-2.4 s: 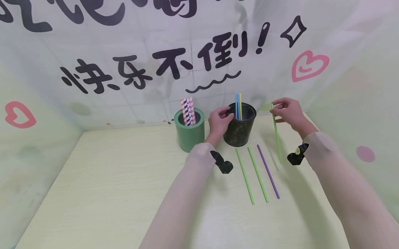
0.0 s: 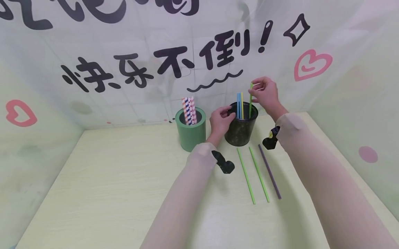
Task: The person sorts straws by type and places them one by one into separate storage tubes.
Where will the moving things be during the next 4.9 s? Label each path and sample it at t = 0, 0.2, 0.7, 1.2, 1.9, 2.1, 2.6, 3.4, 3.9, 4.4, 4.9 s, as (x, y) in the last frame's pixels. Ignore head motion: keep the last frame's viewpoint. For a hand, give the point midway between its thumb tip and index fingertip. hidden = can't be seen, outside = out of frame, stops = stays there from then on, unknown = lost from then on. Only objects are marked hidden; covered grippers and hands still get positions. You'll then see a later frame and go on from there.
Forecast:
right hand: (245, 86) (242, 91) (238, 95) (238, 94) (247, 96) (250, 103) (254, 117) (254, 140) (254, 146) stops

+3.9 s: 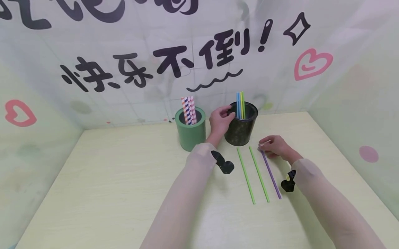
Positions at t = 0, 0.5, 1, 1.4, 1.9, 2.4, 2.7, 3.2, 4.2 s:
purple plastic straw: (270, 172) (269, 172) (270, 172) (272, 171) (269, 159) (268, 139) (266, 126) (264, 103) (258, 86)
right hand: (254, 145) (253, 147) (254, 148) (255, 145) (256, 132) (257, 111) (257, 98) (256, 73) (253, 61)

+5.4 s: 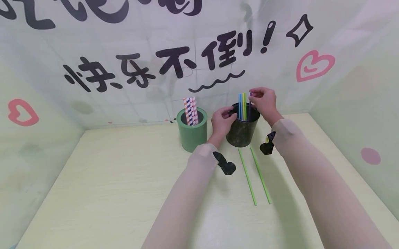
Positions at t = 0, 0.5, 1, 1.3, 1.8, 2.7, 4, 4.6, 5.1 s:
green plastic straw: (261, 176) (261, 176) (261, 176) (261, 176) (261, 176) (261, 176) (261, 174) (264, 167) (265, 153)
right hand: (244, 94) (241, 94) (242, 93) (248, 96) (255, 116) (247, 146) (247, 148) (253, 138) (258, 123)

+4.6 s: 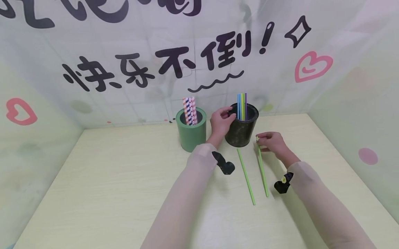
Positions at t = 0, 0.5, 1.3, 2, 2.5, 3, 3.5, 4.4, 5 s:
green plastic straw: (262, 167) (264, 152) (266, 109) (261, 83) (259, 95) (253, 104) (249, 107) stops
right hand: (251, 138) (257, 123) (262, 80) (260, 55) (256, 75) (249, 90) (243, 95) (247, 97) (253, 116)

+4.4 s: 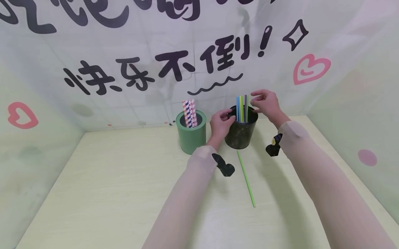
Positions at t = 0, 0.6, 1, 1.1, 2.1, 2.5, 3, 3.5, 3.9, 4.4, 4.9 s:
green plastic straw: (246, 179) (246, 179) (246, 179) (246, 179) (246, 179) (246, 178) (248, 178) (249, 177) (251, 174) (256, 164) (263, 140)
right hand: (246, 99) (253, 118) (254, 130) (251, 134) (233, 153) (232, 154) (233, 154) (235, 152) (238, 148) (246, 136) (257, 113)

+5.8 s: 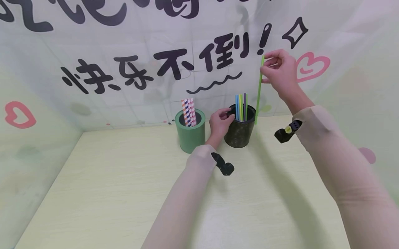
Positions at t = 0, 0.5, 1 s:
green plastic straw: (259, 90) (254, 88) (254, 98)
right hand: (257, 63) (251, 64) (250, 82)

